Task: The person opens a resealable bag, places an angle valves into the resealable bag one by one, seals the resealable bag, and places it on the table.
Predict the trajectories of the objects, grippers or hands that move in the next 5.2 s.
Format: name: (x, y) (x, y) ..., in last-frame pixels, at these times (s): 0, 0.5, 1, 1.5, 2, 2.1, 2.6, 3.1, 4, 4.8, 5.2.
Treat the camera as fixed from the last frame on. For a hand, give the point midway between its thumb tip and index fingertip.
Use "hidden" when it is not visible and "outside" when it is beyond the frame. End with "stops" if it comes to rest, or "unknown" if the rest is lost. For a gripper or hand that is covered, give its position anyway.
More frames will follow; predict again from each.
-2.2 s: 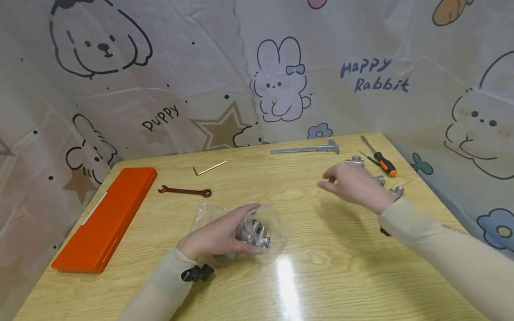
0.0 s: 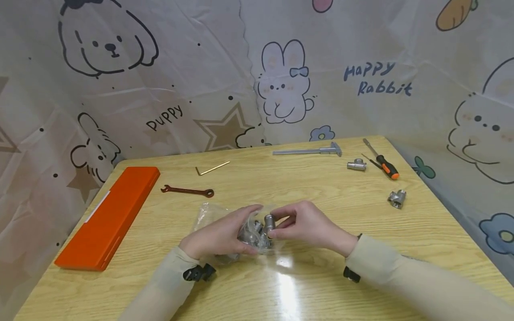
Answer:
silver metal angle valve: (397, 198) (397, 198) (397, 198) (397, 198) (397, 196) (395, 197) (332, 214) (272, 229) (267, 226) hidden hidden
right hand: (269, 224) (251, 232) (294, 215) (393, 187) (391, 197) (389, 199) (329, 215) (272, 229) (268, 221) (355, 166) (352, 168)

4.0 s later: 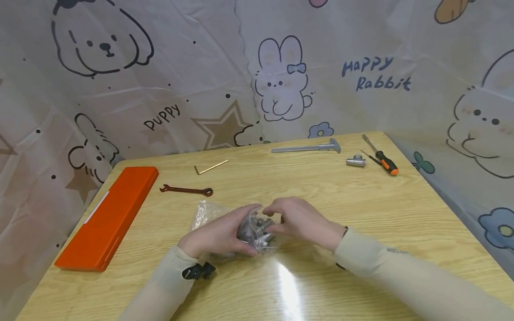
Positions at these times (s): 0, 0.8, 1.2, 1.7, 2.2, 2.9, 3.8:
silver metal angle valve: (356, 161) hidden hidden (332, 167) (283, 220) (260, 224) hidden
right hand: (267, 219) (354, 163) (351, 165) (331, 170) (286, 217) (248, 228) (269, 246)

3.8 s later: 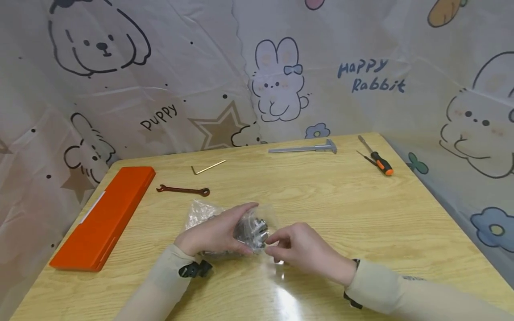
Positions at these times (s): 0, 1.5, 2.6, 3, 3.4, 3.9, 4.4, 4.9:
clear resealable plastic bag: (241, 229) (243, 230) (282, 196) (281, 196) (282, 196) (282, 198) (281, 198) (283, 202)
left hand: (255, 225) (260, 184) (240, 164) (243, 169) (240, 170) (239, 173) (239, 173) (248, 177)
right hand: (265, 245) (282, 227) (316, 160) (312, 162) (321, 161) (322, 167) (321, 167) (283, 163)

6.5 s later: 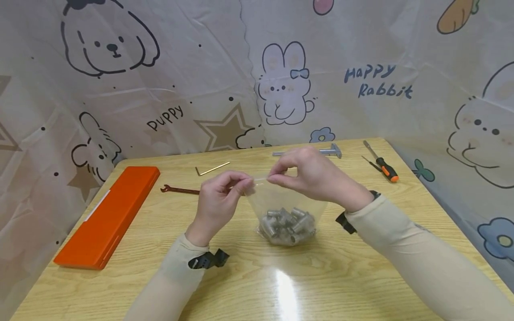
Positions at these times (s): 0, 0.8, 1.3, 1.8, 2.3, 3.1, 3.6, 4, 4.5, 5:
clear resealable plastic bag: (286, 209) (289, 208) (290, 208) (291, 207) (293, 208) (297, 218) (294, 232) (287, 217) (284, 211) (284, 210)
left hand: (251, 182) (251, 182) (250, 181) (250, 181) (250, 182) (247, 193) (256, 180) (258, 179) (255, 176) (263, 199)
right hand: (271, 181) (283, 180) (298, 178) (313, 179) (328, 181) (349, 189) (323, 177) (308, 174) (302, 170) (303, 197)

